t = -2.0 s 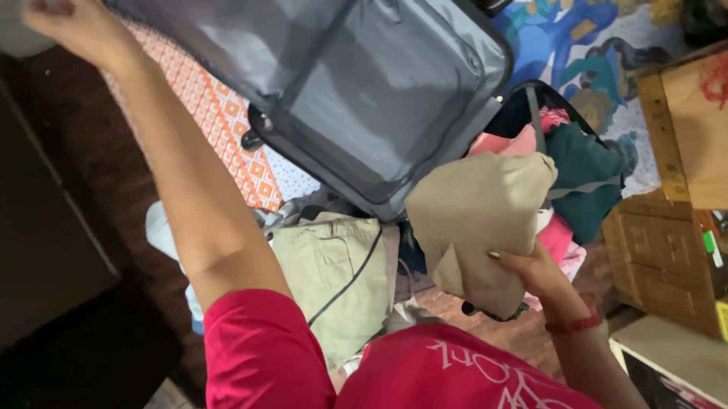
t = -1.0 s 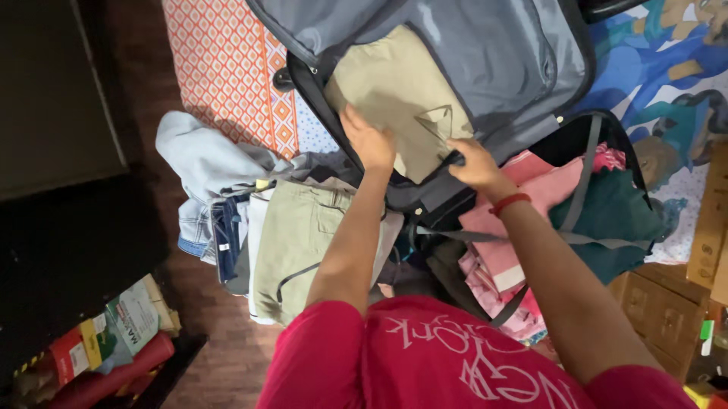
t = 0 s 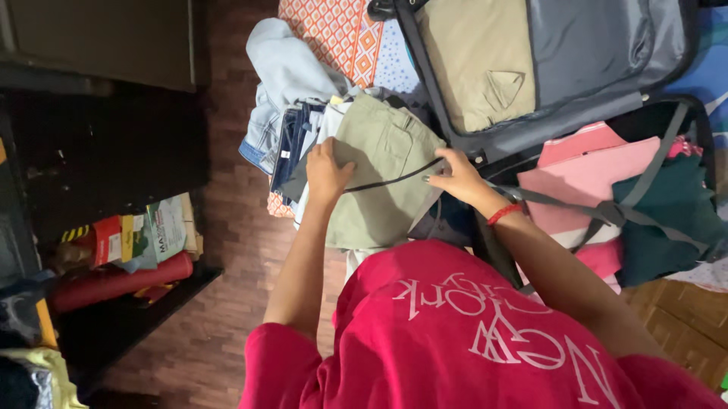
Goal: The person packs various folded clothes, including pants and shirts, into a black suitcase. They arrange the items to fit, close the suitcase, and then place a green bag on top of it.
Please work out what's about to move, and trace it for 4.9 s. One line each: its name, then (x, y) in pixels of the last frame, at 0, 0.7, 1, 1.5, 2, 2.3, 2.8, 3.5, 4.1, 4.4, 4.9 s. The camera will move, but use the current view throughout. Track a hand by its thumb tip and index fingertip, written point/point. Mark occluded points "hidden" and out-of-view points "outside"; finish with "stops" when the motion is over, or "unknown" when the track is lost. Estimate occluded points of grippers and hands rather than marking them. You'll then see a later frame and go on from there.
folded olive green pants: (381, 170) (448, 142) (509, 64) outside outside outside stops
white shorts with black trim: (328, 127) (328, 127) (328, 127) (328, 127) (328, 127) (328, 127) (328, 127) (370, 188) (369, 174) (358, 184) (367, 171)
small white cloth: hidden hidden hidden hidden hidden hidden (386, 204) (386, 204) (388, 210) (405, 153) outside
left hand: (354, 166)/(333, 140) (415, 172)/(421, 145) (461, 96)/(460, 72) (476, 49)/(464, 37) (483, 65)/(483, 41) (470, 108)/(468, 110) (481, 27)/(492, 39) (352, 219)/(323, 193) (338, 184)/(321, 168) (344, 184)/(325, 170) (357, 185)/(354, 168)
right hand: (431, 178)/(438, 154) (471, 161)/(458, 148) (519, 111)/(518, 85) (554, 26)/outside (517, 97)/(530, 72) (497, 107)/(507, 86) (463, 140)/(452, 121) (448, 206)/(454, 187) (395, 222)/(410, 200) (414, 155)/(420, 131) (451, 133)/(447, 126)

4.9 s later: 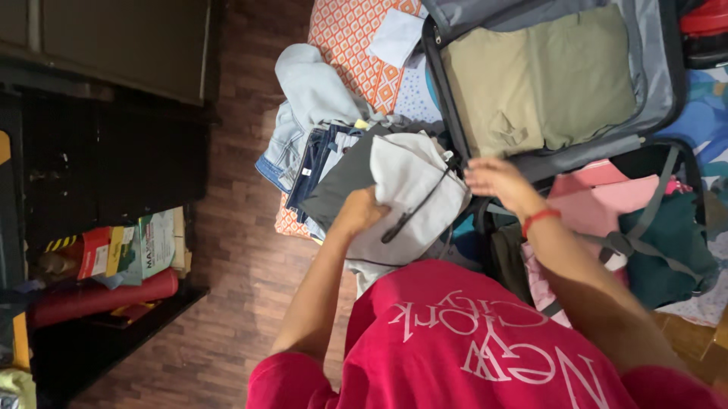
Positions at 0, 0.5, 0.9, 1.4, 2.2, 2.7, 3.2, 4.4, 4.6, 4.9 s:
white shorts with black trim: (409, 195) (504, 158) (562, 32) (485, 59) (476, 61) (528, 78) stops
folded dark grey pants: (344, 182) (344, 182) (344, 182) (344, 182) (344, 182) (344, 182) (344, 182) (393, 181) (404, 190) (416, 197)
left hand: (389, 210)/(386, 194) (497, 185)/(503, 164) (556, 26)/outside (445, 90)/(439, 81) (450, 92)/(441, 63) (389, 145)/(364, 111) (371, 165)/(349, 125) (368, 205)/(345, 193) (368, 193)/(326, 182) (388, 186)/(364, 155)
right hand: (476, 169)/(470, 163) (510, 171)/(481, 165) (639, 51)/(626, 24) (532, 73)/(560, 39) (484, 113)/(514, 76) (461, 142)/(470, 116) (469, 152)/(482, 109) (429, 232)/(434, 200) (440, 228)/(446, 205) (476, 218)/(471, 208)

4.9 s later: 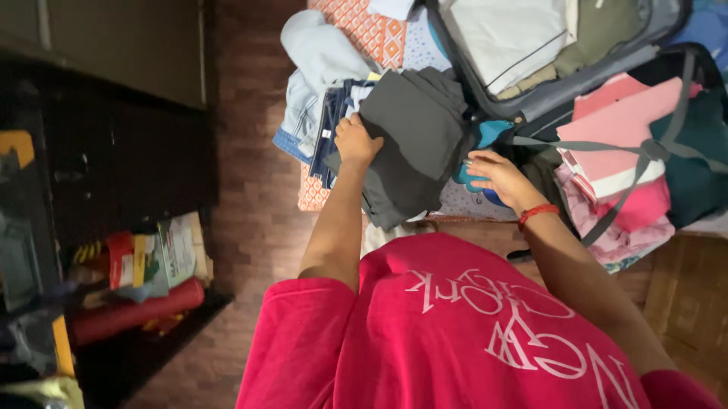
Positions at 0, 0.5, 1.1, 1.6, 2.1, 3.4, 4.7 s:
folded dark grey pants: (409, 142) (416, 142) outside (513, 10) (521, 24) (544, 3) (544, 3)
folded pale blue jeans: (356, 100) (356, 100) (356, 100) (356, 100) (356, 100) (366, 148) (427, 61)
left hand: (384, 143)/(356, 116) (385, 146)/(364, 133) outside (525, 73)/(527, 62) (521, 29)/outside (337, 181)/(306, 154) (381, 135)/(375, 118)
right hand: (474, 162)/(469, 156) (480, 154)/(472, 150) outside (586, 31)/(584, 37) (530, 51)/(566, 6) (432, 161)/(437, 145) (456, 64)/(434, 39)

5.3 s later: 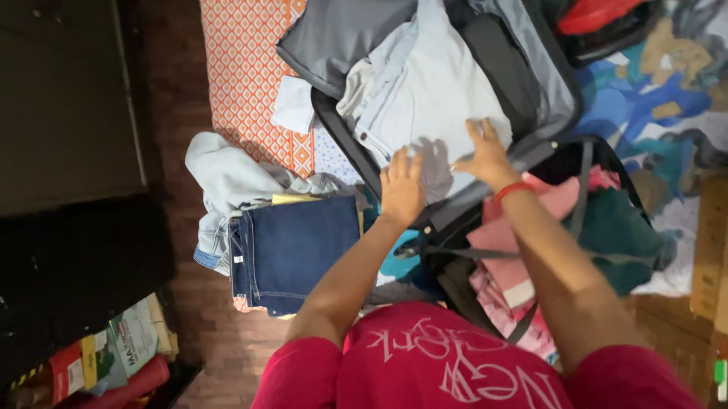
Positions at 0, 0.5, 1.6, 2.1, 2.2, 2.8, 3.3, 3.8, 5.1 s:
folded pale blue jeans: (427, 102) (422, 103) (426, 160) stops
folded dark blue jeans: (298, 252) (298, 252) (308, 289) (288, 289) (310, 252) (468, 56) (478, 48) (470, 110) (470, 110)
folded yellow garment: (293, 199) (293, 199) (293, 199) (293, 199) (293, 199) (293, 199) (293, 199) (330, 245) (339, 226)
left hand: (420, 190)/(416, 154) (416, 189)/(418, 150) (279, 282)/(259, 270) (274, 290)/(269, 279) (293, 270)/(291, 259) (422, 126)/(397, 108) (445, 128)/(432, 91) (318, 252)/(282, 239) (328, 232)/(317, 217)
right hand: (454, 170)/(468, 124) (427, 196)/(452, 146) (380, 285)/(388, 263) (354, 267)/(352, 252) (389, 222)/(394, 210) (446, 128)/(462, 77) (435, 140)/(457, 93) (432, 203)/(437, 176) (411, 242)/(407, 232)

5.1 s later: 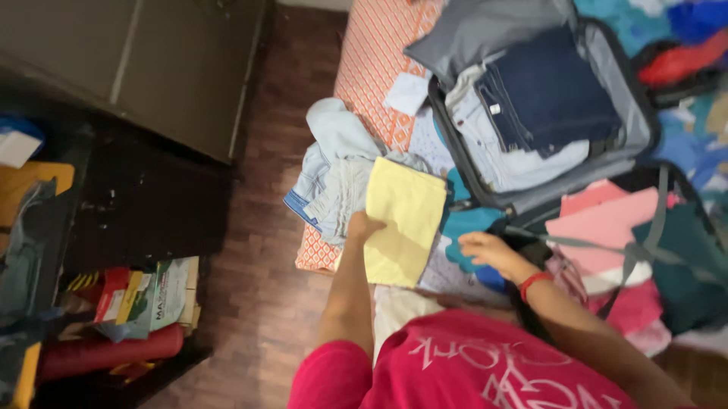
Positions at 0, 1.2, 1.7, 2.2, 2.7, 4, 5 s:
folded yellow garment: (400, 222) (392, 235) (396, 242) (517, 145) (522, 132) (516, 135) (516, 135)
light grey printed shorts: (344, 195) (344, 195) (344, 195) (344, 195) (344, 195) (379, 221) (616, 155)
left hand: (387, 227)/(378, 216) (380, 255)/(368, 238) (384, 260)/(377, 247) (477, 182)/(474, 171) (502, 194)/(511, 143) (389, 202)/(388, 200) (537, 190)/(556, 168)
right hand: (465, 249)/(461, 243) (447, 274)/(440, 273) (422, 259)/(418, 245) (555, 153)/(558, 135) (513, 201)/(534, 150) (490, 250)/(500, 234) (546, 215)/(540, 202)

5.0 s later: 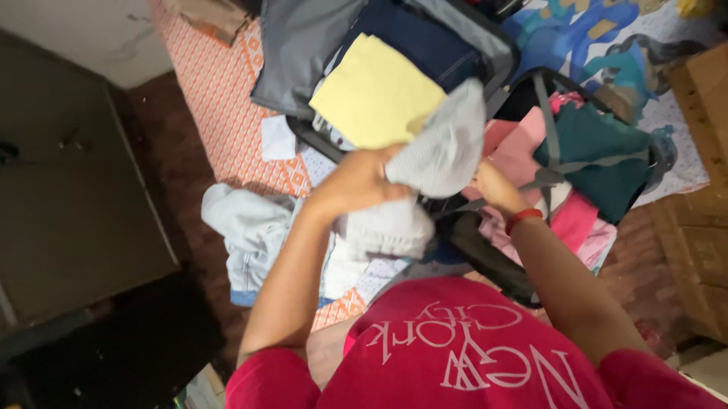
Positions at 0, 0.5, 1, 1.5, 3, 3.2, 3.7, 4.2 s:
light grey printed shorts: (415, 170) (412, 71) (411, 79) (414, 83) (471, 85) stops
grey suitcase divider flap: (301, 55) (301, 55) (301, 55) (325, 36) (394, 120) (381, 123) (382, 120) (376, 109)
left hand: (405, 192)/(416, 153) (402, 117)/(384, 72) (333, 105)/(308, 98) (323, 70)/(318, 60) (317, 162)/(317, 163) (365, 209)/(361, 208) (411, 201)/(409, 208) (414, 194)/(415, 202)
right hand: (461, 168)/(451, 155) (483, 89)/(492, 76) (409, 132)/(433, 84) (415, 137)/(435, 92) (409, 169)/(401, 132) (408, 169)/(403, 131) (451, 155)/(454, 158) (440, 162)/(440, 158)

